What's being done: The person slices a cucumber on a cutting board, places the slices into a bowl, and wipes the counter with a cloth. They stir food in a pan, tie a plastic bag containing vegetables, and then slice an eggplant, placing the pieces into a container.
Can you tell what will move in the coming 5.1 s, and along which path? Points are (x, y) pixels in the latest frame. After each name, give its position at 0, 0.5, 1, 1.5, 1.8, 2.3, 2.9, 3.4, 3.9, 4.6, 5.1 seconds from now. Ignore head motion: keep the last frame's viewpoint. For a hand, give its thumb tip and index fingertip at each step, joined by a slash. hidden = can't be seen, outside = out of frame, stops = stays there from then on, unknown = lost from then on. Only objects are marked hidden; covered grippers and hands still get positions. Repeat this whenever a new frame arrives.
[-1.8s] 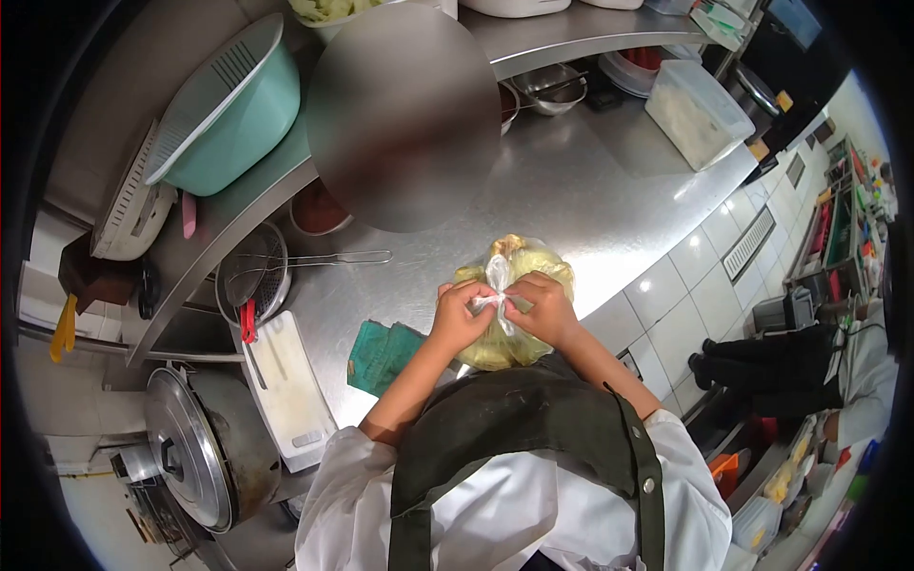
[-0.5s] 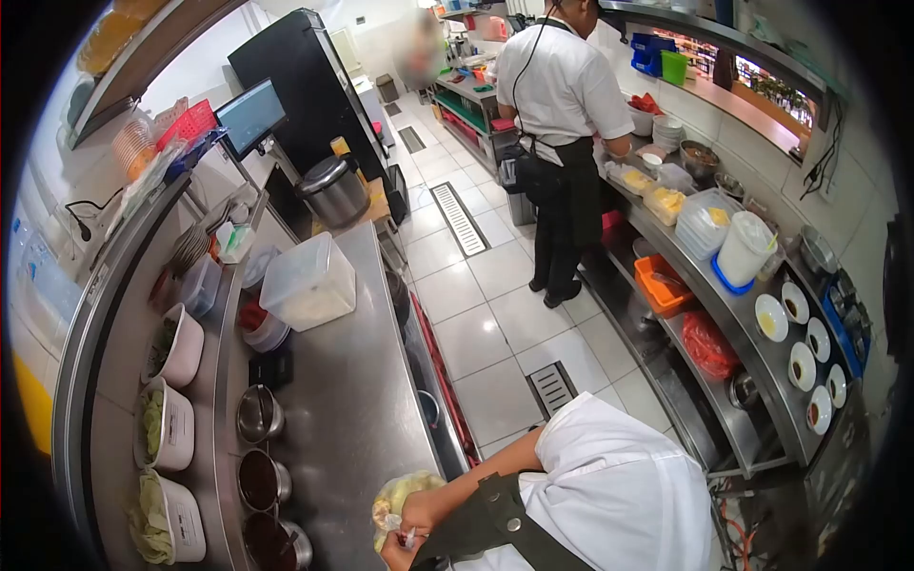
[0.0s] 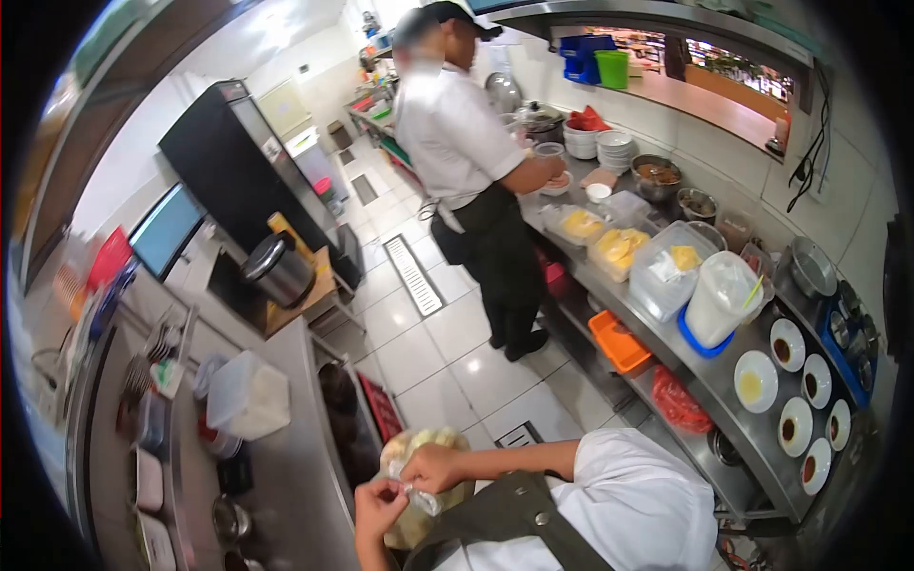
clear plastic bag of eggplants: (424, 485) (582, 218) (567, 159) (571, 159) (571, 160) (572, 167) (574, 178) (579, 184) (591, 171) (578, 158) (577, 163)
left hand: (406, 494)/(405, 491) (564, 253)/(563, 250) (574, 212)/(575, 211) (584, 202)/(588, 204) (588, 199)/(591, 202) (588, 208)/(587, 209) (588, 216)/(586, 216) (589, 216)/(588, 218) (584, 208)/(583, 202) (582, 207)/(585, 199) (564, 149)/(569, 144)
right hand: (416, 485)/(417, 482) (568, 247)/(565, 248) (583, 203)/(584, 203) (593, 197)/(593, 193) (589, 194)/(592, 190) (588, 203)/(591, 198) (590, 214)/(592, 213) stops

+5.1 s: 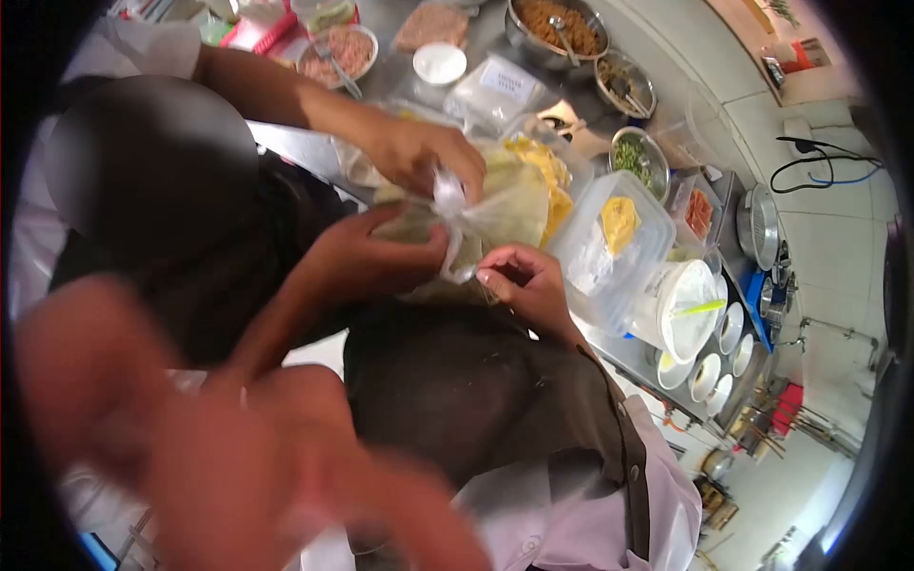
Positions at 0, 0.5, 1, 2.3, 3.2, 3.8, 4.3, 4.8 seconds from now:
clear plastic bag of eggplants: (468, 221) (193, 432) stops
left hand: (427, 246)/(435, 174) (455, 210)/(477, 176) (330, 145)/(368, 120) (343, 71)/(370, 62) (427, 495)/(384, 244) (454, 294)/(453, 280) (463, 312)/(462, 299) (439, 505)/(435, 502)
right hand: (484, 275)/(483, 267) (513, 290)/(513, 282) (527, 291)/(528, 283) (533, 288)/(535, 279) (555, 223)/(561, 212) (526, 207)/(530, 191) (491, 256)/(483, 235) (416, 470)/(404, 469)

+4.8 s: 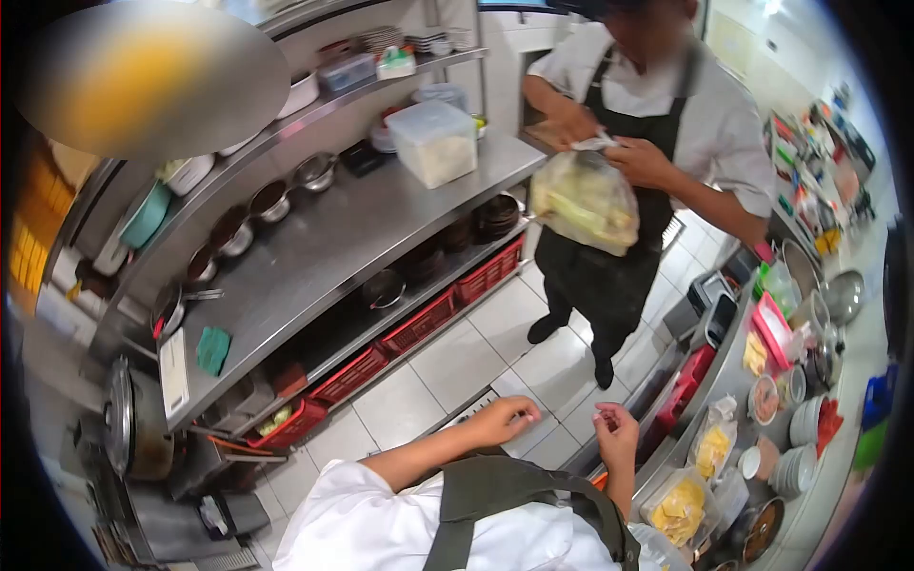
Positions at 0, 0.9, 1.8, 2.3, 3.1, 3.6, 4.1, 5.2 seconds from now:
clear plastic bag of eggplants: (584, 201) (584, 201) (584, 201) (584, 201) (584, 201) (396, 238) (416, 241) (381, 255)
left hand: (530, 419)/(534, 418) (313, 422)/(313, 428) (365, 315)/(369, 314) (345, 316)/(348, 316) (370, 221)/(375, 209) (339, 218)/(347, 208) (322, 214)/(326, 207) (300, 221)/(298, 206)
right hand: (597, 417)/(600, 407) (430, 302)/(437, 289) (545, 179)/(551, 163) (547, 126)/(561, 100) (442, 134)/(438, 126) (386, 189)/(384, 182) (346, 206)/(353, 203) (318, 198)/(316, 193)

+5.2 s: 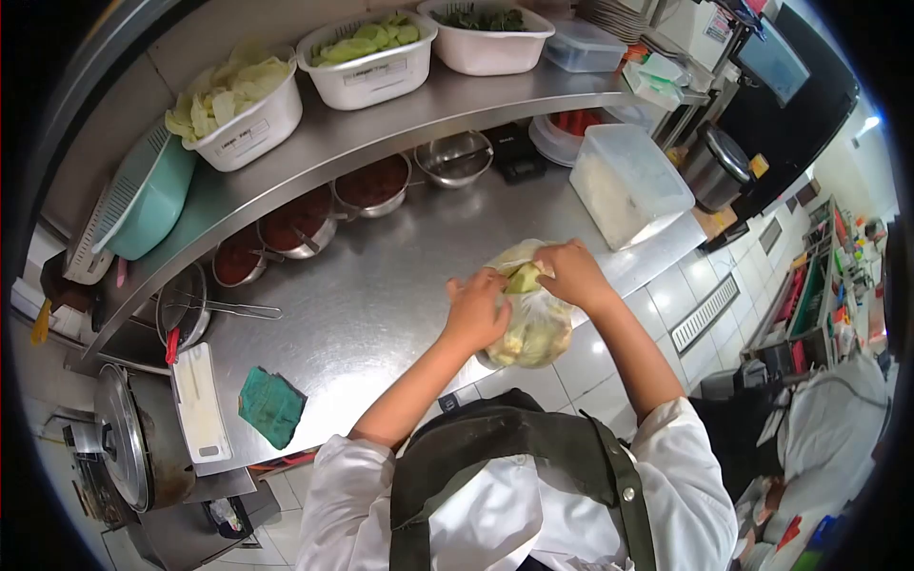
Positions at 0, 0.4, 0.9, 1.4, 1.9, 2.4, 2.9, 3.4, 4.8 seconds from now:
clear plastic bag of eggplants: (526, 307) (535, 311) (535, 316) (531, 307) (517, 311) (502, 313) (499, 309) (476, 273) (482, 262)
left hand: (503, 311)/(500, 279) (484, 286)/(479, 272) (469, 286)/(470, 277) (503, 290)/(505, 288) (476, 306)/(483, 308) (455, 270)/(445, 261) (453, 280)/(457, 281) (449, 330)/(452, 333) (414, 234)/(413, 224)
right hand: (540, 278)/(535, 264) (492, 254)/(489, 251) (481, 262)/(487, 256) (480, 229)/(485, 227) (496, 228)/(501, 227) (462, 253)/(458, 253) (447, 234)/(454, 235) (457, 202)/(460, 206) (525, 185)/(529, 165)

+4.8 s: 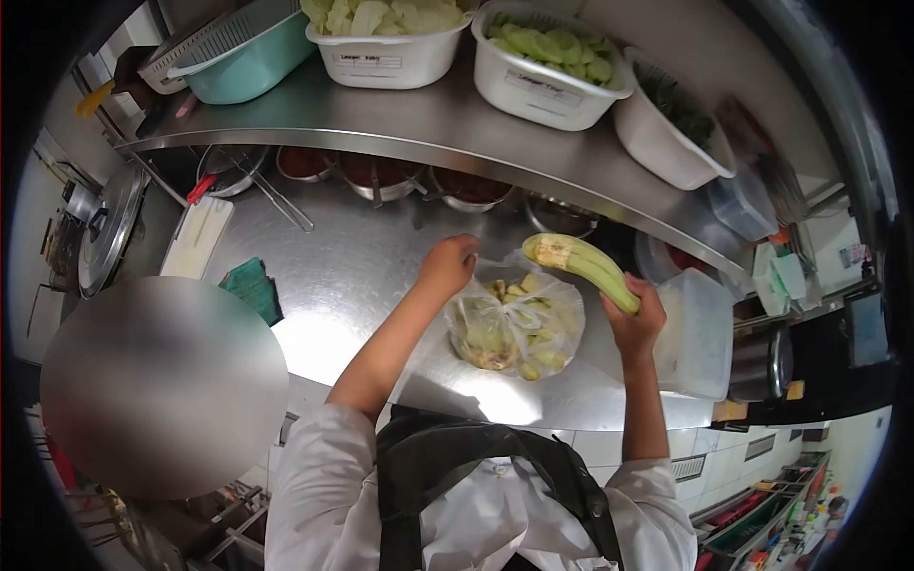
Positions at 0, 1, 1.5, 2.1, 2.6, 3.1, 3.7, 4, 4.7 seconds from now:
peeled pale green eggplant: (583, 264) (181, 405) (138, 406) (152, 334) (154, 294) (155, 294) (142, 300) (126, 331) (120, 413)
pink-handled knife: (187, 104) (187, 104) (180, 168) (183, 250) (165, 277) (167, 279) (165, 267) (163, 266) (130, 359)
left hand: (473, 261)/(479, 250) (194, 408)/(185, 395) (139, 411)/(141, 396) (157, 350)/(150, 330) (156, 307)/(158, 284) (153, 307)/(159, 284) (140, 316)/(143, 291) (127, 346)/(125, 323) (119, 411)/(122, 406)
right hand: (602, 297)/(619, 285) (149, 321)/(140, 299) (201, 91)/(213, 79) (165, 263)/(180, 239) (168, 288)/(172, 282) (165, 294)/(171, 292) (164, 288)/(168, 275) (169, 281)/(164, 267) (128, 362)/(131, 355)

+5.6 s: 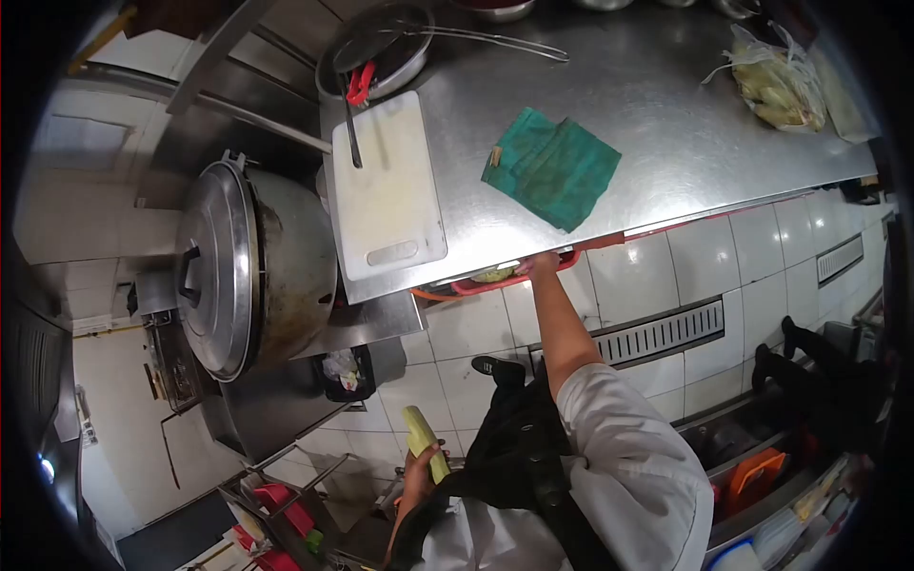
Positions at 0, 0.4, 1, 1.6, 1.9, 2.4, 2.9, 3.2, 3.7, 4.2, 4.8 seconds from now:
peeled pale green eggplant: (426, 444) (441, 423) (608, 241) (625, 52) (693, 3) outside outside outside (390, 146) (361, 213) (371, 212)
pink-handled knife: (542, 361) (647, 323) (802, 274) (748, 89) (807, 49) (730, 71) (734, 74) (804, 56) (515, 82) (422, 226) (408, 231)
clear container with eggplant slices: hidden (566, 308) (718, 187) (680, 112) stops
left hand: (436, 445)/(435, 439) (450, 426)/(448, 409) (607, 264)/(600, 196) (638, 50)/(596, 29) outside outside outside outside (400, 151)/(359, 134) (363, 228)/(334, 223) (367, 226)/(357, 230)
right hand: (535, 235)/(541, 236) (610, 348)/(609, 344) (767, 286)/(754, 280) (681, 158)/(692, 130) (729, 80)/(731, 73) (736, 120)/(756, 134) (738, 107)/(757, 126) (777, 93)/(777, 110) (574, 146)/(588, 157) (450, 237)/(465, 233) (461, 238)/(475, 228)

